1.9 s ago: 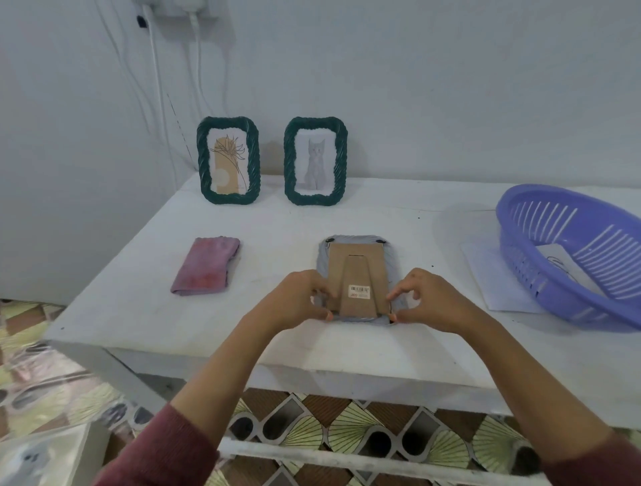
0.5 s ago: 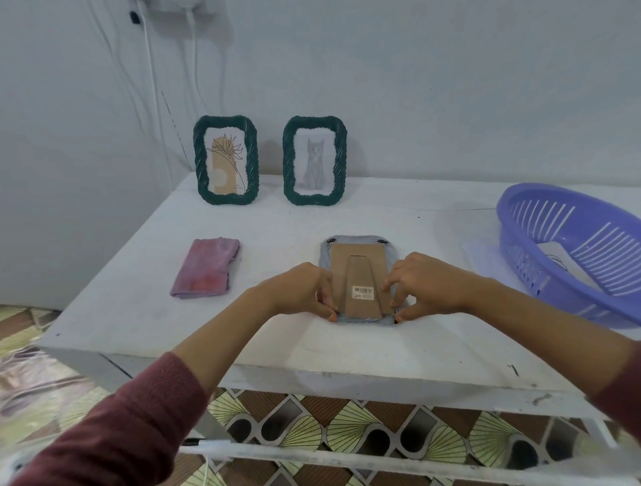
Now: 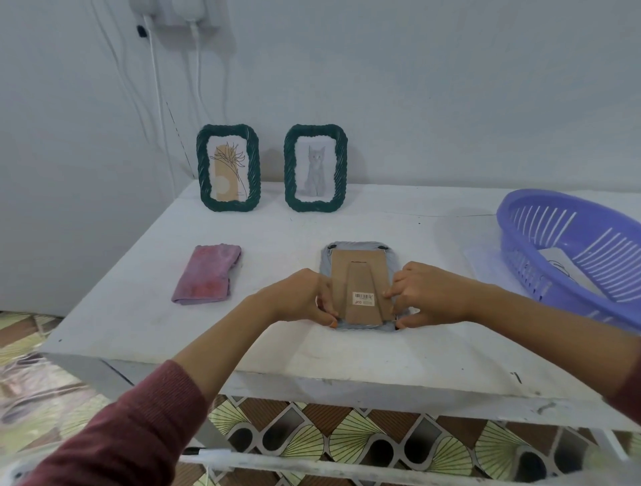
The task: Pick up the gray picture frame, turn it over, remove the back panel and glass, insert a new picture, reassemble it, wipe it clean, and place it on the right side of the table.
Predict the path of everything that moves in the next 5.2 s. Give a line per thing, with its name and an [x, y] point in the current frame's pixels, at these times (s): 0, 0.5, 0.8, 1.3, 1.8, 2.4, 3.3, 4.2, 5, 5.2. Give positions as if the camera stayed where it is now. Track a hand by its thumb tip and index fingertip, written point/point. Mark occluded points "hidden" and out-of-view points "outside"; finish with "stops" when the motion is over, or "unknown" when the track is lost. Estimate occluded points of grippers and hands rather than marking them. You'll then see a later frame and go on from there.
left hand: [337, 322]/[335, 317] [337, 322]/[337, 317] [336, 321]/[335, 317] [337, 320]/[331, 319] [335, 316]/[331, 318] [316, 254]/[323, 259] [334, 246]/[337, 242] [332, 251]/[335, 247] [331, 251]/[334, 247] [318, 250]/[322, 251]
right hand: [392, 319]/[394, 312] [400, 317]/[414, 315] [397, 312]/[412, 314] [399, 313]/[411, 320] [398, 315]/[407, 323] [401, 262]/[392, 260] [381, 249]/[378, 245] [382, 252]/[378, 249] [382, 253]/[376, 247] [399, 256]/[394, 243]

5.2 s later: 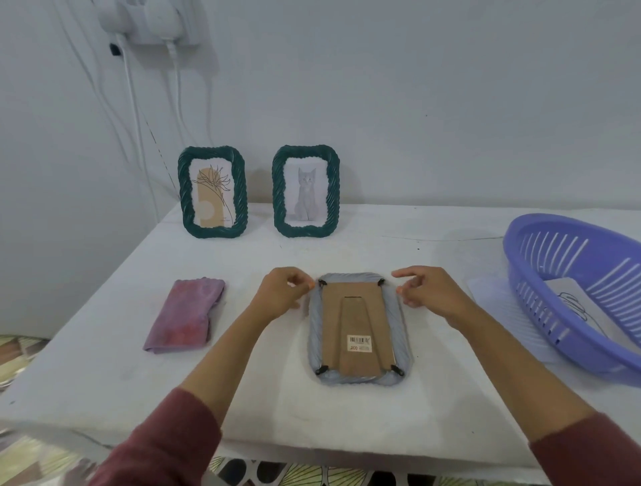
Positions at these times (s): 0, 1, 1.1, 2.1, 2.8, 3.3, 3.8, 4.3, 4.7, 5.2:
gray picture frame: [359, 328] [356, 298] [344, 303] [340, 318] stops
folded pink cloth: [185, 315] [185, 315] [185, 315] [185, 315] [199, 287] [365, 294] [348, 288] [350, 295] [355, 292] [360, 306]
left hand: [308, 284]/[313, 286] [333, 248]/[339, 234] [319, 268]/[317, 247] [302, 297]/[302, 280] [198, 287]/[216, 276] [351, 257]/[380, 256] [311, 291]/[314, 270] stops
right hand: [397, 291]/[391, 275] [343, 259]/[336, 258] [370, 271]/[366, 272] [378, 304]/[382, 281] [381, 285]/[389, 268] [362, 261]/[342, 265] [337, 302]/[327, 279] [342, 313]/[342, 317] [353, 299]/[346, 304] [364, 320]/[348, 325]

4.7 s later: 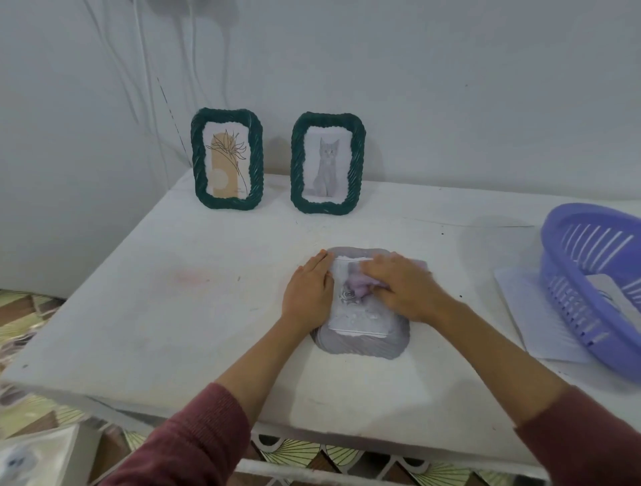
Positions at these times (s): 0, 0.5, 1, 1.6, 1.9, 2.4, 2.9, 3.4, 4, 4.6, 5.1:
gray picture frame: [361, 302] [361, 302] [361, 302] [361, 302] [361, 302] [361, 302] [361, 302] [362, 302] [392, 252] [439, 165] [433, 169]
folded pink cloth: [377, 277] [381, 292] [386, 307] [395, 296] [381, 272] [297, 234] [209, 278] stops
left hand: [326, 270]/[330, 250] [327, 270]/[331, 250] [327, 270]/[330, 249] [326, 268]/[337, 252] [400, 266]/[369, 228] [295, 247]/[295, 206] [244, 276]/[231, 249] [329, 305]/[317, 295] [358, 265]/[350, 230] [408, 176]/[410, 137] [405, 189]/[390, 160]
right hand: [373, 284]/[365, 288] [384, 306]/[365, 309] [393, 320]/[368, 323] [404, 302]/[387, 288] [386, 244]/[366, 243] [382, 264]/[368, 260] [388, 288]/[392, 262] [388, 304]/[407, 314] [421, 265]/[404, 246] [454, 185]/[456, 160] [450, 190]/[465, 171]

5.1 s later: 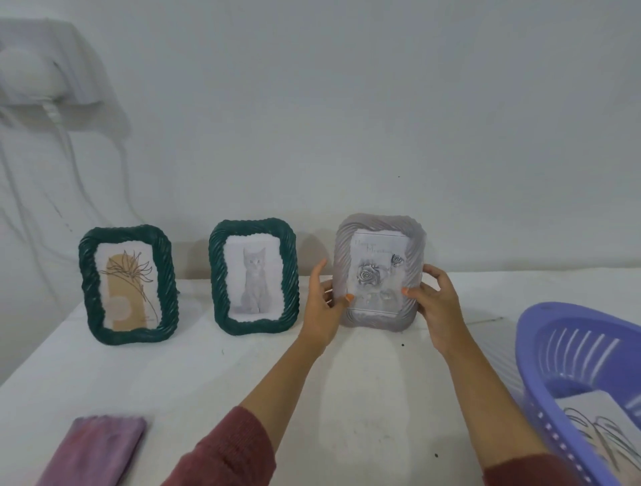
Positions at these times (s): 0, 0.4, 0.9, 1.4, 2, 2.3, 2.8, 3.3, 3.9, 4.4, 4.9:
purple plastic basket: [591, 391] [591, 391] [591, 391] [591, 391] [591, 391] [591, 391] [591, 391] outside outside outside outside
paper sheet with leaf drawing: [539, 469] [539, 469] [539, 469] [539, 469] [539, 469] [539, 469] [539, 469] [528, 461] [528, 449] outside [609, 440]
left hand: [351, 295]/[329, 260] [351, 310]/[336, 279] [356, 310]/[341, 279] [359, 311]/[343, 280] [344, 353]/[325, 316] [301, 443]/[301, 403] outside outside/[497, 452] [525, 457]/[533, 464] outside [592, 446]/[550, 393]
right hand: [402, 291]/[414, 269] [410, 301]/[421, 272] [414, 301]/[427, 272] [416, 300]/[430, 272] [413, 346]/[430, 309] [386, 440]/[389, 388] outside outside outside outside outside

